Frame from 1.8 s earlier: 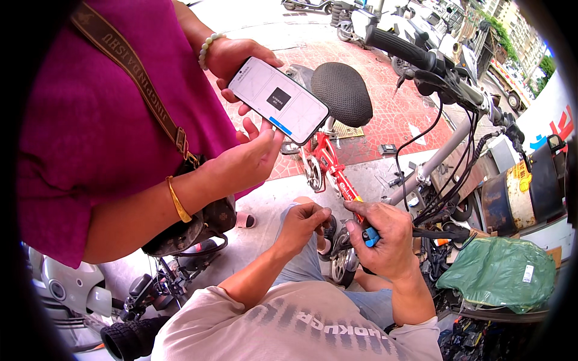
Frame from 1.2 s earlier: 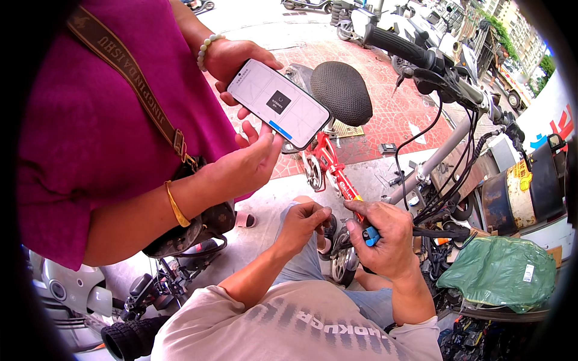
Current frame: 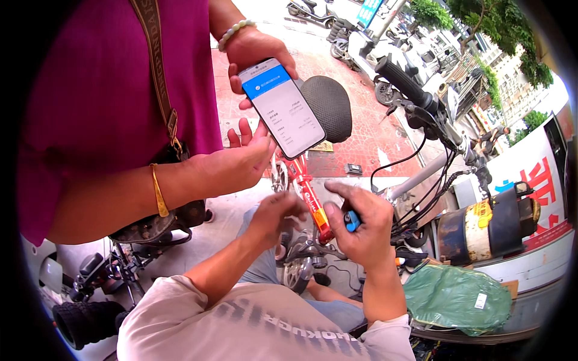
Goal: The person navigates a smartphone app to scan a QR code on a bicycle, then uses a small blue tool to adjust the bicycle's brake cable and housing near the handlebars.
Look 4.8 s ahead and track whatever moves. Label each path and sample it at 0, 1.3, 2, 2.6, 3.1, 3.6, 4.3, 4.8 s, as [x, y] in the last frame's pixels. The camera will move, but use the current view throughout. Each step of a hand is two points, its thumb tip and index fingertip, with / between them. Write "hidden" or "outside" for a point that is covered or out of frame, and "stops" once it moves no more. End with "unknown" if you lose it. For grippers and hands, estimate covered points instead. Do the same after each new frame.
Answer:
smartphone: [282, 107] [267, 120] [284, 133] [292, 141] [297, 137] [303, 143] [305, 145] [306, 147]
small blue tool: [351, 220] [310, 174] [312, 182] [328, 169] [311, 212] [323, 215] [331, 216] [334, 218]
left hand: [293, 196]/[301, 206] [227, 119]/[285, 127] [227, 154]/[271, 145] [217, 192]/[228, 176] [251, 142]/[295, 144] [258, 143]/[306, 142] [254, 143]/[307, 146] [256, 146]/[308, 147]
right hand: [326, 206]/[330, 187] [292, 170]/[289, 125] [296, 180]/[296, 147] [311, 171]/[313, 135] [307, 207]/[294, 169] [314, 211]/[304, 177] [314, 207]/[316, 180] [318, 206]/[317, 183]

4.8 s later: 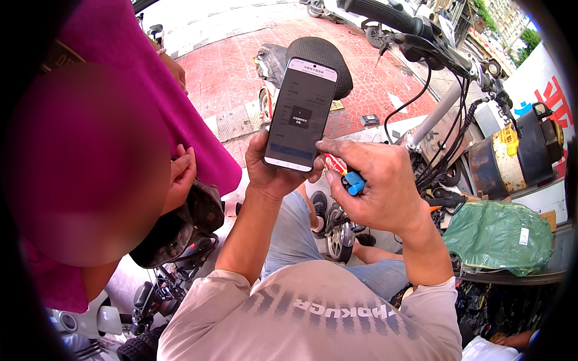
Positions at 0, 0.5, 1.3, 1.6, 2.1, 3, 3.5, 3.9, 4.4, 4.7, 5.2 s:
smartphone: [301, 115] [301, 115] [303, 116] [302, 117] [304, 118] [307, 121] [307, 121] [308, 121] stops
small blue tool: [353, 183] [353, 182] [353, 184] [349, 187] [348, 185] [353, 184] [337, 210] [340, 209] [360, 183] [363, 179] [363, 177]
left hand: [251, 130]/[307, 114] [249, 131]/[306, 112] [254, 132]/[305, 113] [251, 134]/[305, 115] [250, 135]/[304, 115] [249, 132]/[312, 114] [251, 134]/[317, 120] stops
right hand: [332, 175]/[324, 150] [331, 174]/[326, 150] [332, 174]/[326, 152] [329, 179]/[323, 157] [328, 179]/[321, 151] [332, 181]/[323, 139] [322, 206]/[311, 172] [324, 205]/[313, 173] [337, 179]/[336, 137] [338, 177]/[340, 129] [338, 175]/[340, 130]

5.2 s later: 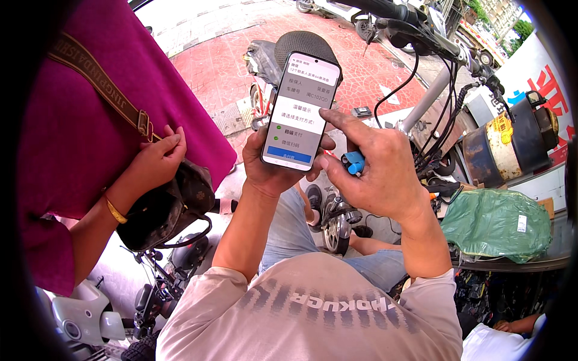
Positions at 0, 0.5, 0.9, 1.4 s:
small blue tool: [353, 162] [354, 164] [342, 186] [345, 186]
right hand: [329, 161]/[328, 116] [328, 163]/[327, 116] [318, 183]/[312, 142] [322, 183]/[314, 140]

